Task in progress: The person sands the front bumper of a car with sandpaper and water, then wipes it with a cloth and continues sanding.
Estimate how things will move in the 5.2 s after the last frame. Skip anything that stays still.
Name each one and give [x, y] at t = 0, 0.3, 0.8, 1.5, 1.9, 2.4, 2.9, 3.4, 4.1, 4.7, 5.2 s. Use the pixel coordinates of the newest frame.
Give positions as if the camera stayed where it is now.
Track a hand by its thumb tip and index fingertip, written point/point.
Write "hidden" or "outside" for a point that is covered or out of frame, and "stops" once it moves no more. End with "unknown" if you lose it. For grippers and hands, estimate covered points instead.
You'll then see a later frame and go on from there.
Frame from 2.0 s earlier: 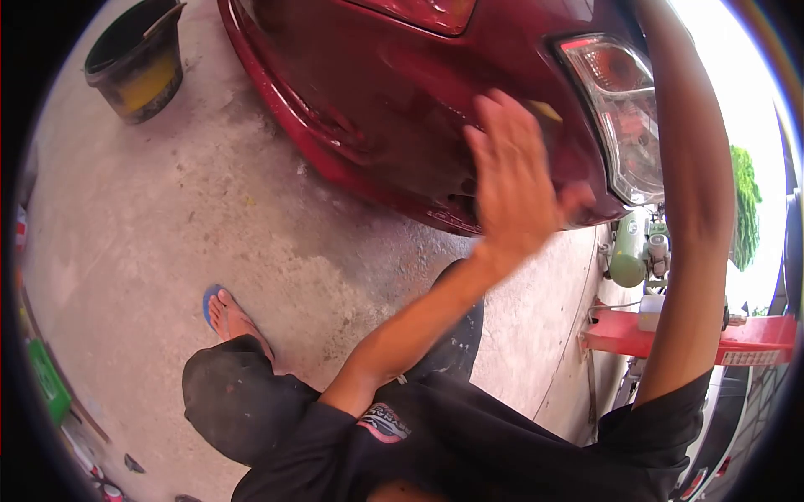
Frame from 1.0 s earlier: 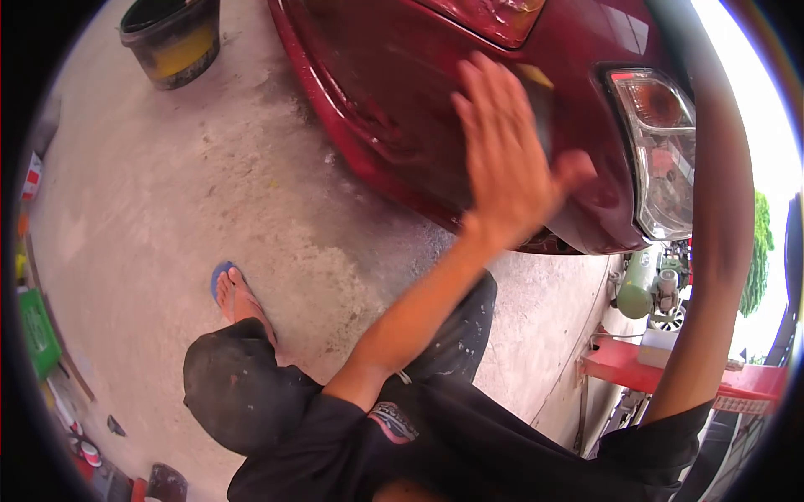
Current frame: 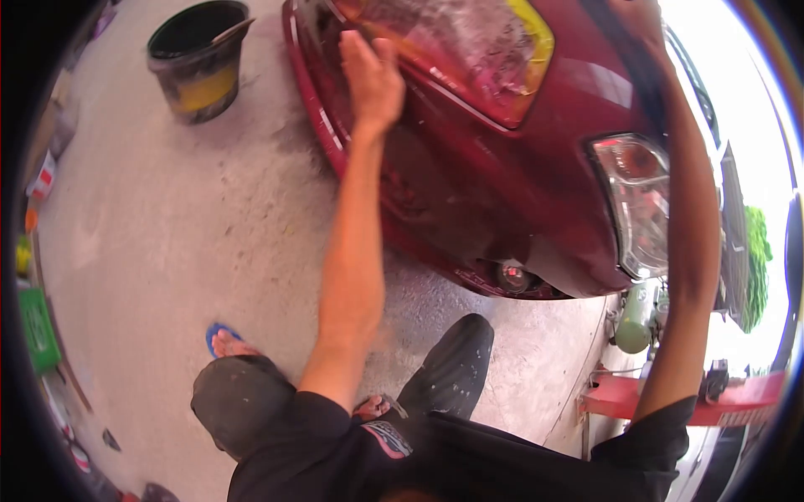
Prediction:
gray folded sandpaper: [376, 56] [398, 78] [285, 73] [203, 50] hidden hidden hidden hidden [206, 31] outside outside
blue cloth: hidden outside outside outside outside [650, 10] outside outside outside [493, 25] [507, 100]
left hand: [397, 48]/[354, 37] [415, 81]/[374, 51] [271, 67]/[288, 64] [206, 41]/[204, 44] [209, 50]/[201, 57] [212, 52]/[208, 53] [211, 50]/[205, 53] [211, 49]/[204, 53] [206, 21]/[207, 26] outside outside

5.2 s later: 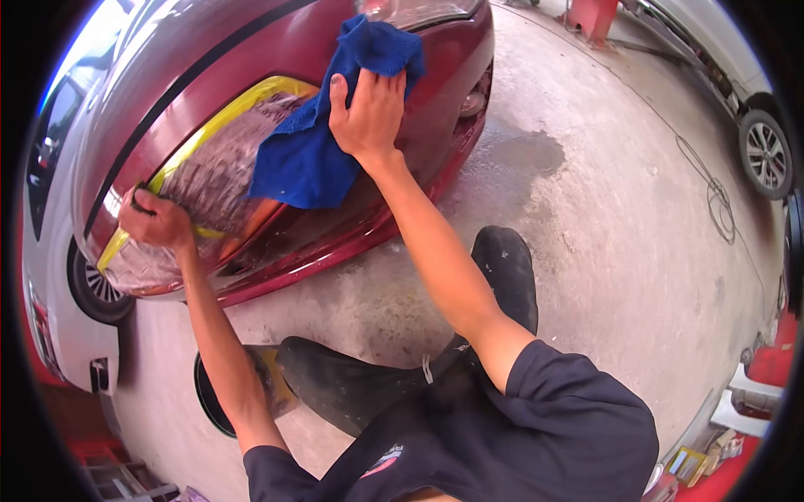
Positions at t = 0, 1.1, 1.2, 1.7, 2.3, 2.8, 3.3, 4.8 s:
gray folded sandpaper: [142, 201] [139, 198] [136, 201] [133, 206] [124, 217] [140, 194] stops
blue cloth: [332, 119] [473, 23] [475, 18] [486, 32] [472, 148] [414, 220] [412, 215] [474, 72]
left hand: [137, 189]/[134, 187] [138, 184]/[129, 191] [137, 187]/[127, 195] [137, 190]/[130, 199] [133, 202]/[124, 201] [147, 180]/[135, 191] stops
right hand: [334, 78]/[366, 45] outside outside [468, 8]/[463, 8] [482, 120]/[475, 123] [422, 195]/[427, 198] [402, 190]/[415, 190] [470, 28]/[467, 33]

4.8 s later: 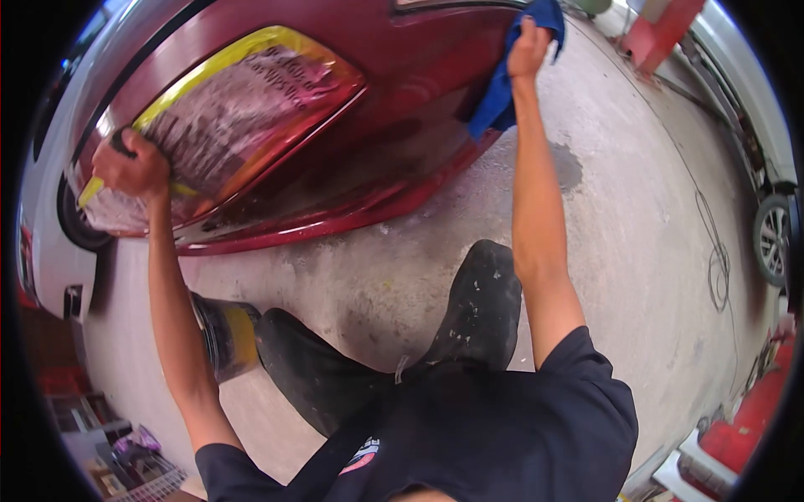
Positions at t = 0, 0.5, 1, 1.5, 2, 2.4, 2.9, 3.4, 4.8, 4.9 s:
gray folded sandpaper: [123, 143] [122, 146] [97, 179] [123, 313] [238, 319] [313, 305] [336, 261] [341, 277] [374, 232] [361, 246]
blue cloth: [515, 69] [392, 102] [248, 63] [121, 153] [267, 323] [327, 320] [350, 306] [344, 296] [153, 324] [145, 356]
left hand: [128, 127]/[116, 133] [125, 133]/[113, 130] [96, 176]/[100, 172] [120, 308]/[122, 296] [217, 311]/[231, 292] [299, 286]/[310, 303] [296, 259]/[323, 269] [316, 285]/[336, 269] [132, 333]/[135, 329] [124, 356]/[127, 352]
right hand: [524, 20]/[519, 24] [364, 72]/[383, 56] [193, 72]/[211, 57] [94, 191]/[111, 177] [240, 301]/[235, 293] [310, 289]/[314, 276] [341, 258]/[331, 253] [333, 265]/[328, 270] [382, 227]/[362, 222] [367, 237]/[346, 234]

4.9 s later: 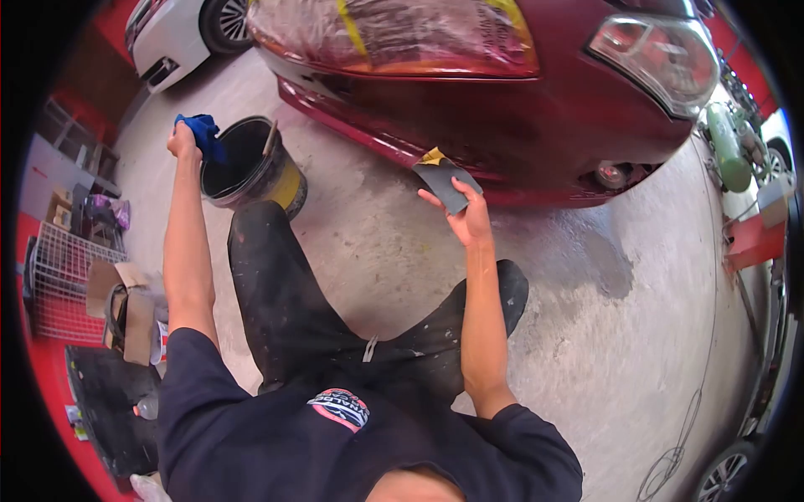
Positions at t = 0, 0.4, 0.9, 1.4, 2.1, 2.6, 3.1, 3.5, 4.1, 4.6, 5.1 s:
gray folded sandpaper: [447, 181] [330, 164] [281, 169] [262, 157] [580, 151] [591, 97] [522, 86] [534, 88] [521, 88] [585, 94] [536, 88]
blue cloth: [201, 134] [193, 172] [204, 156] [207, 157] [268, 30] outside stops
left hand: [186, 119]/[190, 120] [188, 150]/[185, 147] [207, 161]/[203, 151] [209, 161]/[208, 151] [265, 20]/[266, 5] outside stops
right hand: [457, 178]/[444, 165] [321, 164]/[313, 149] [281, 175]/[284, 172] [265, 163]/[268, 164] [576, 146]/[579, 146] [561, 79]/[603, 97] [511, 76]/[557, 90] [518, 77]/[565, 92] [506, 75]/[558, 92] [563, 72]/[606, 98] [522, 75]/[570, 91]

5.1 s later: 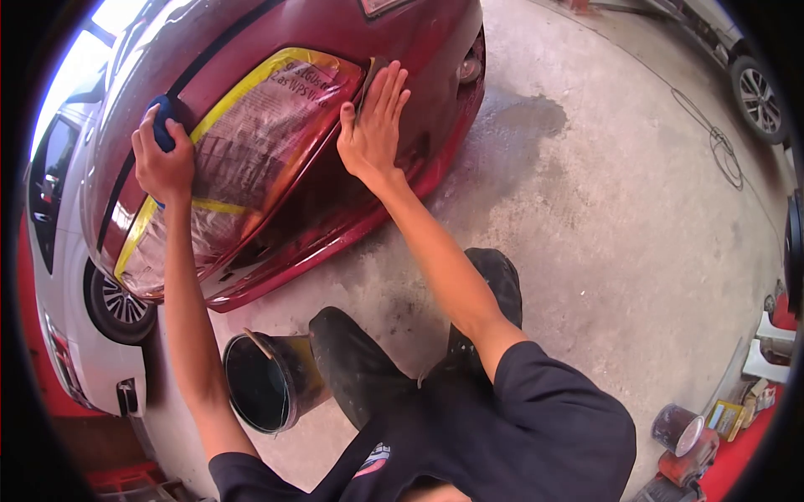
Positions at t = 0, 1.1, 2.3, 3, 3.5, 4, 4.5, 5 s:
gray folded sandpaper: [374, 83] [364, 83] [398, 51] [390, 75] [427, 43] [375, 89] [397, 45] [404, 41]
right hand: [357, 87]/[393, 57] [346, 88]/[383, 55] [378, 64]/[407, 36] [380, 76]/[413, 48] [398, 48]/[430, 27] [361, 87]/[395, 59] [370, 58]/[408, 36] [376, 47]/[410, 25]

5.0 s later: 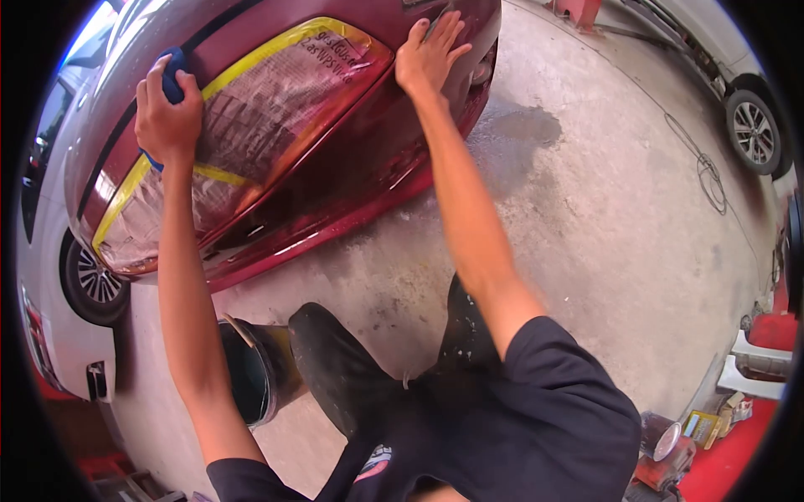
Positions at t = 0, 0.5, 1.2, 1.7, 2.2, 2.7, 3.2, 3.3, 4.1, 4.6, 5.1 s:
gray folded sandpaper: [435, 33] [395, 76] [417, 60] [396, 76] [453, 36] [426, 59] [399, 78] [444, 39] [429, 34] [423, 42] [408, 54]
blue cloth: [172, 78] [171, 77] [165, 109] [171, 85] [173, 79] stops
right hand: [407, 34]/[442, 19] [379, 75]/[419, 51] [393, 58]/[430, 40] [380, 74]/[422, 50] [427, 34]/[463, 27] [399, 63]/[439, 46] [382, 81]/[421, 55] [420, 44]/[455, 29] [399, 40]/[439, 24] [391, 50]/[434, 33] [393, 47]/[432, 27]

